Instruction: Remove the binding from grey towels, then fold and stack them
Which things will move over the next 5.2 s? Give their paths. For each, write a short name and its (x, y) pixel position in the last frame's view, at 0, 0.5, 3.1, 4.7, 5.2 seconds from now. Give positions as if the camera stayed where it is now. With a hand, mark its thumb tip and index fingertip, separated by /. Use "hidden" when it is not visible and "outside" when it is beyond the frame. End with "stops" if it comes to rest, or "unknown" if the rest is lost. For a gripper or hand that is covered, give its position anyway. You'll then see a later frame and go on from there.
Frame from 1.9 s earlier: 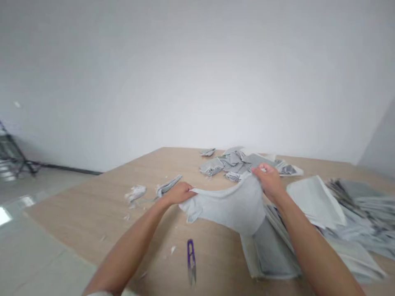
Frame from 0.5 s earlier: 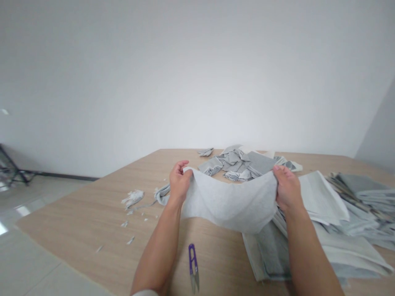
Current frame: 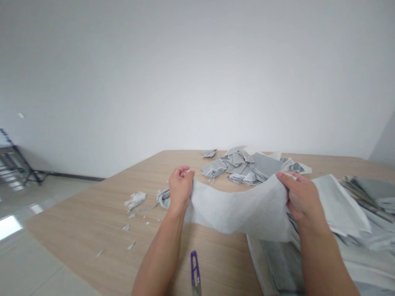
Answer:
light grey towel: (238, 211) (242, 207) (246, 208) (244, 221) (242, 208)
left hand: (194, 171)/(189, 168) (194, 170)/(191, 168) (190, 170)/(191, 173) (191, 168)/(189, 173) (178, 167)/(179, 175)

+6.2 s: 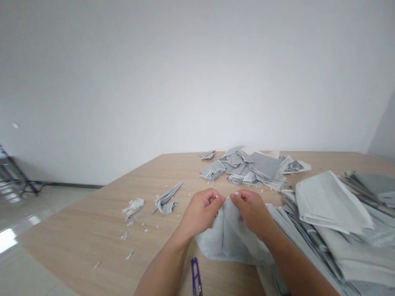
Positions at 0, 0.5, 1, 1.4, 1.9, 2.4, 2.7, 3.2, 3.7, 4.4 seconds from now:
light grey towel: (230, 237) (229, 238) (231, 241) (234, 241) (232, 239) (231, 242) (231, 243) (230, 248) (226, 252) (241, 253)
left hand: (223, 197)/(222, 206) (227, 196)/(226, 202) (228, 206)/(238, 203) (228, 213)/(242, 197) (229, 206)/(236, 194) (228, 208)/(235, 193) (228, 209)/(237, 197) (226, 212)/(234, 197) (222, 216)/(227, 202) (217, 253)/(211, 255)
right hand: (232, 195)/(239, 207) (229, 199)/(230, 210) (233, 197)/(231, 206) (236, 195)/(233, 208) (234, 196)/(230, 206) (230, 201)/(228, 206) (232, 200)/(231, 209) (231, 209)/(228, 218) (239, 206)/(235, 216) (250, 201)/(251, 212)

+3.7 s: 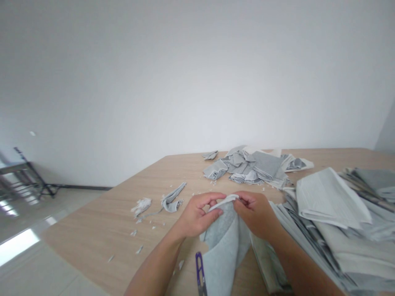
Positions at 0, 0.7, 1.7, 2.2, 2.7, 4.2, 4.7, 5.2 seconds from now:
light grey towel: (225, 243) (238, 243) (224, 204) (214, 192) (216, 221) (215, 213) (216, 202) (251, 183)
left hand: (221, 212)/(226, 199) (217, 245)/(211, 247) (193, 185)/(189, 188) (190, 204)/(191, 201) (198, 227)/(194, 231) (201, 209)/(199, 210) (199, 195)/(199, 194) (234, 165)/(233, 164)
right hand: (236, 202)/(233, 211) (246, 198)/(247, 208) (244, 175)/(238, 173) (238, 201)/(233, 200) (235, 224)/(233, 226) (229, 212)/(234, 215) unknown

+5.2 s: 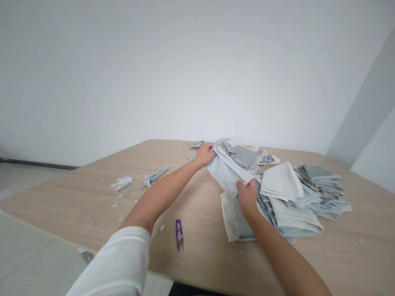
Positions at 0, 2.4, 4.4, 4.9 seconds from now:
light grey towel: (228, 170) (249, 200) stops
grey towel with white edging: hidden (200, 154) (201, 144) (202, 141)
left hand: (216, 152)/(216, 151) (198, 166)/(198, 164) (192, 139)/(193, 143) (192, 119)/(194, 121)

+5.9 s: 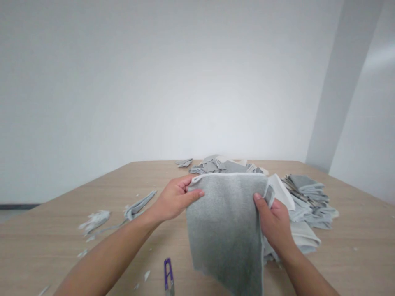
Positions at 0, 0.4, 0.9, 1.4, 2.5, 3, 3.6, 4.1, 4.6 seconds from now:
grey towel with white edging: (227, 226) (211, 217) (202, 228) (198, 214) (195, 230) (197, 229) (197, 229) (199, 222) (196, 221)
left hand: (204, 192)/(205, 190) (183, 181)/(186, 185) (184, 180)/(185, 188) (174, 172)/(177, 176) (197, 196)/(201, 184) (197, 193)/(200, 193) (197, 193)/(201, 190) (190, 189)/(192, 187) (132, 178)/(131, 178)
right hand: (256, 197)/(252, 205) (242, 191)/(234, 195) (229, 189)/(223, 196) (221, 176)/(214, 186) (197, 196)/(195, 208) (198, 195)/(200, 207) (201, 193)/(200, 203) (212, 184)/(214, 196) (235, 175)/(231, 180)

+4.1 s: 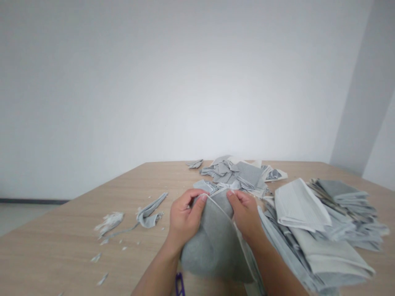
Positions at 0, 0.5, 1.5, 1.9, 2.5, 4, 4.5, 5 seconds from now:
grey towel with white edging: (216, 240) (213, 241) (213, 223) (207, 188) (204, 200) (204, 191) (206, 194) (206, 203)
left hand: (204, 199)/(206, 196) (137, 187)/(137, 186) (154, 172)/(151, 177) (145, 160)/(140, 153) (152, 175)/(157, 163) (150, 154)/(152, 154) (160, 168)/(162, 167) unknown
right hand: (230, 192)/(232, 207) (257, 182)/(251, 187) (268, 160)/(266, 171) (263, 151)/(261, 160) (257, 156)/(259, 166) (250, 143)/(250, 153) (246, 159)/(243, 162) (232, 163)/(230, 168)

